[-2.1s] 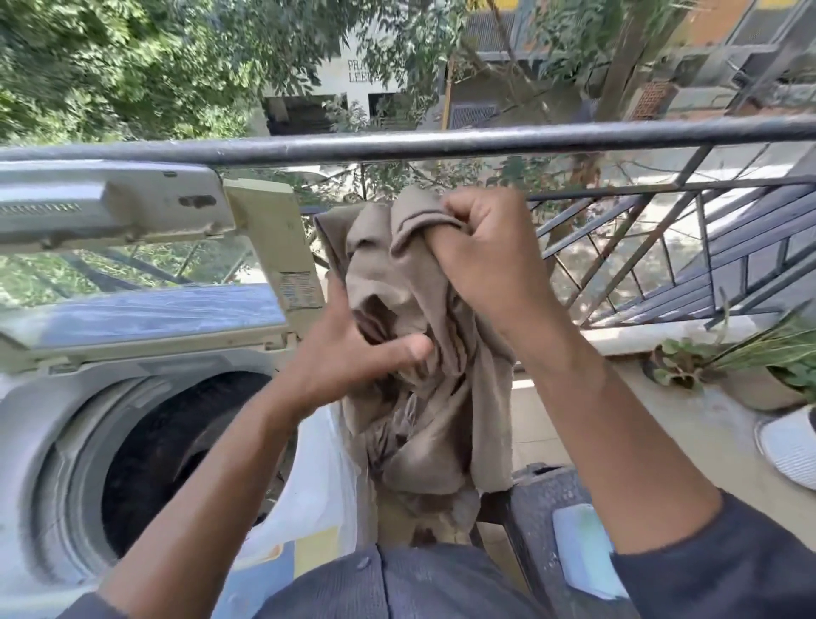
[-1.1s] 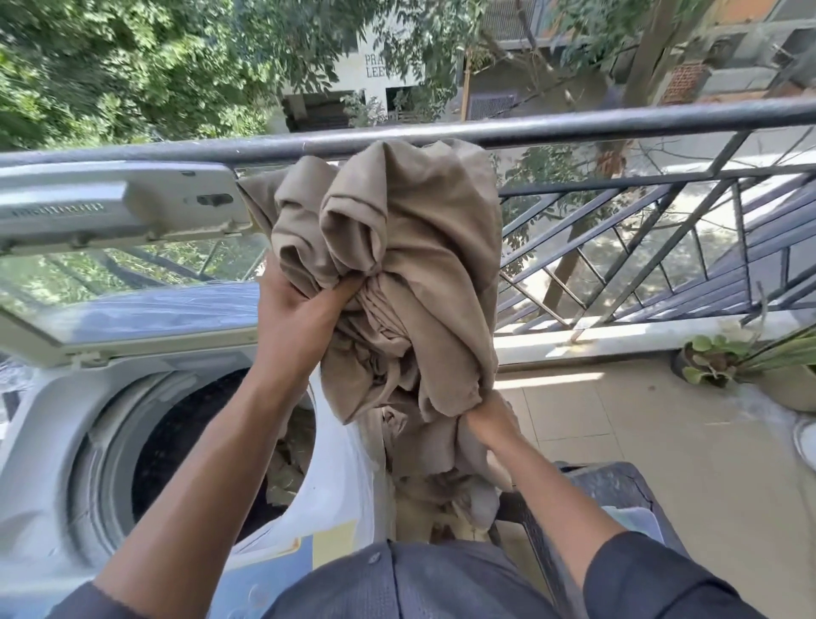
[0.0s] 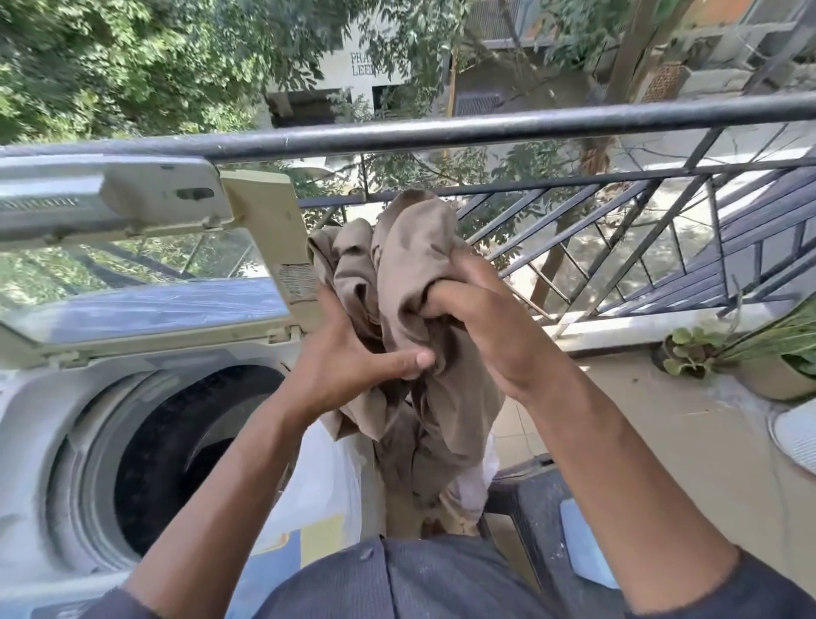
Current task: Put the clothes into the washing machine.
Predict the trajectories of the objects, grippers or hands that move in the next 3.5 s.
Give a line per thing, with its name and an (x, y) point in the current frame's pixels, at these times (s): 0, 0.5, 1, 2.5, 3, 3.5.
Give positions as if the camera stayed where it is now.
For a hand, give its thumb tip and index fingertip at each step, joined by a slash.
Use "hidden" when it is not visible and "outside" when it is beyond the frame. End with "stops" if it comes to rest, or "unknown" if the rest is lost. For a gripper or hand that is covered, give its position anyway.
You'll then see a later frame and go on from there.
taupe brown sheet: (411, 325) (405, 345) (385, 297) (379, 303) (397, 309) (419, 317)
left hand: (434, 349)/(363, 282) (372, 301)/(338, 268) (318, 263)/(306, 251) (320, 292)/(301, 285) unknown
right hand: (418, 303)/(404, 281) (445, 292)/(417, 299) (405, 436)/(456, 369) (501, 329)/(505, 278) unknown

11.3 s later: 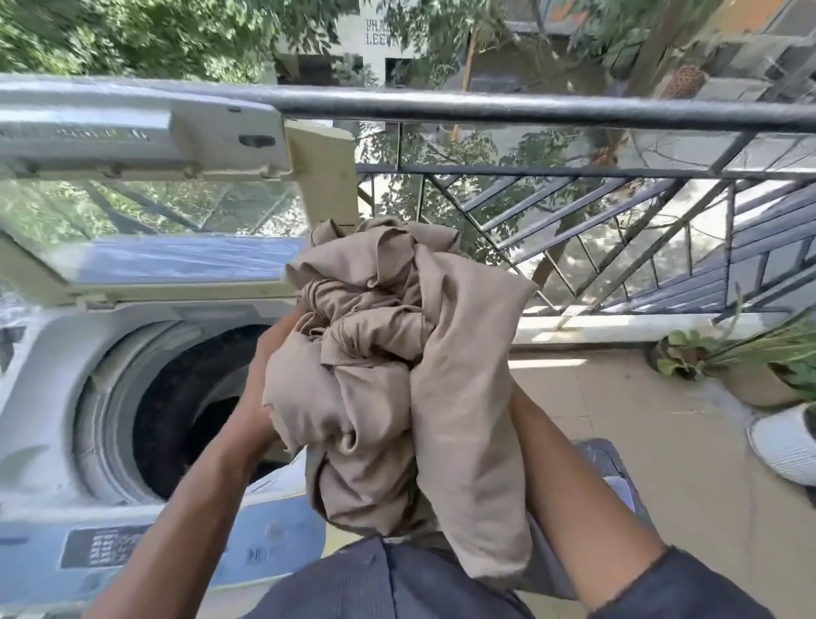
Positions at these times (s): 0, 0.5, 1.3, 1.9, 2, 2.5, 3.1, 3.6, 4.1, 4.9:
taupe brown sheet: hidden hidden (218, 378) (249, 413) (250, 412) (254, 401) stops

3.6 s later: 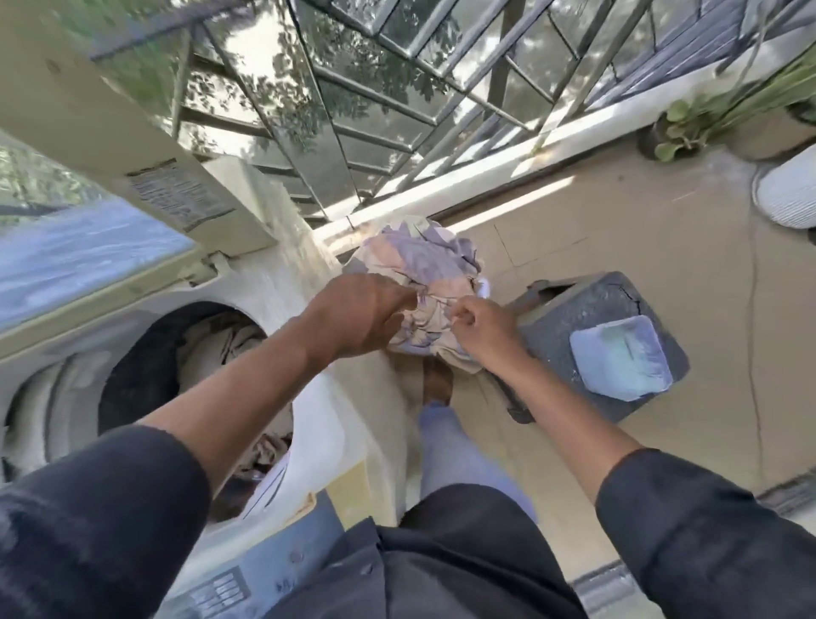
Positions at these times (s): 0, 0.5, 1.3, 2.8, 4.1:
left hand: (402, 315)/(411, 303) (420, 316)/(421, 306) (432, 313)/(430, 311) (460, 307)/(472, 293) (447, 294)/(391, 243)
right hand: (459, 324)/(446, 322) (460, 339)/(461, 334) (469, 329)/(470, 333) (475, 273)/(475, 281) (425, 193)/(432, 211)

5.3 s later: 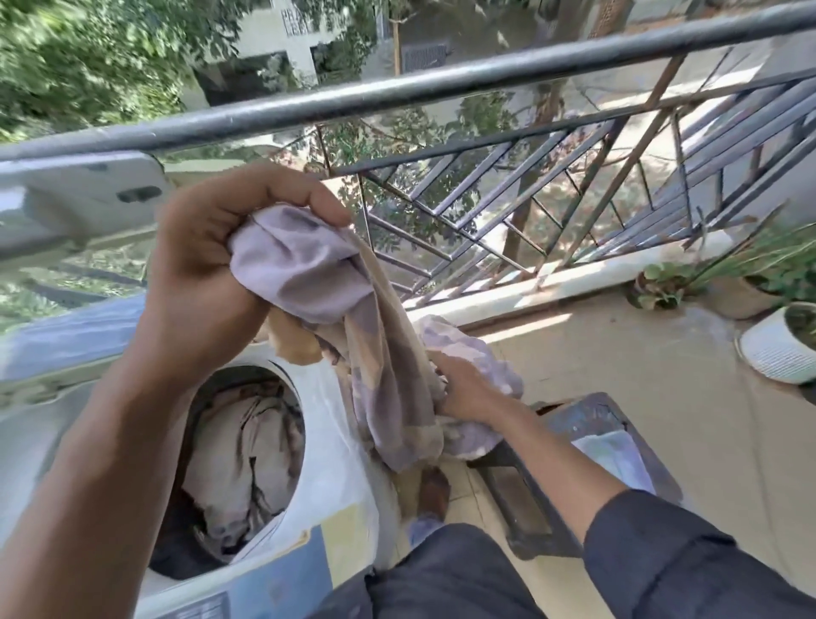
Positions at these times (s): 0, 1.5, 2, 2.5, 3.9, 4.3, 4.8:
purple and beige patterned sheet: (370, 338) (326, 348) (331, 292) (378, 337) (309, 320) (365, 320) (367, 318)
left hand: (342, 228)/(346, 199) (178, 330)/(183, 263) unknown
right hand: (427, 398)/(421, 363) (399, 430)/(406, 391) (478, 358)/(478, 347) (486, 327)/(471, 336) (453, 341)/(463, 332) (409, 236)/(455, 220) (386, 271)/(401, 217)

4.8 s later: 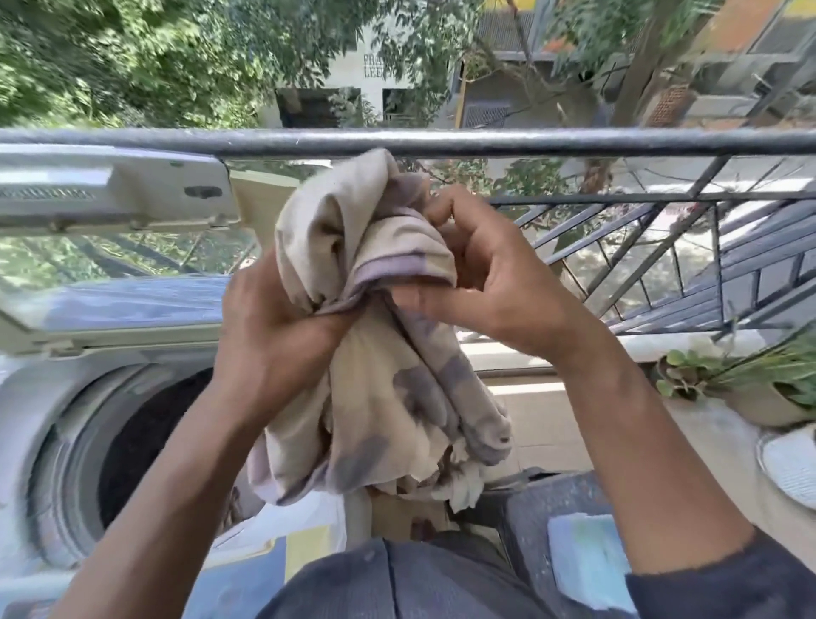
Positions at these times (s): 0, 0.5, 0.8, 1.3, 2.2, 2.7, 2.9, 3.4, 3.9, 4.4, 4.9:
purple and beige patterned sheet: (372, 338) (335, 267) (382, 370) (407, 321) (392, 381) (336, 303) (338, 326) (383, 349) (378, 361) (357, 327) (357, 340)
left hand: (372, 285)/(350, 250) (331, 194)/(303, 151) (373, 323)/(342, 277) (339, 309)/(314, 276) (390, 331)/(361, 284) (321, 244)/(301, 215) (327, 273)/(299, 237) (344, 287)/(321, 281) (390, 338)/(368, 308) (343, 298)/(324, 249) (348, 291)/(319, 244)
right hand: (397, 299)/(422, 254) (452, 383)/(461, 385) (476, 323)/(472, 340) (537, 124)/(475, 144) (400, 266)/(370, 264) (427, 398)/(439, 378) (458, 380)/(461, 377) (469, 274)/(445, 276) (375, 320)/(366, 293) (424, 420)/(432, 394) (455, 401)/(458, 412)

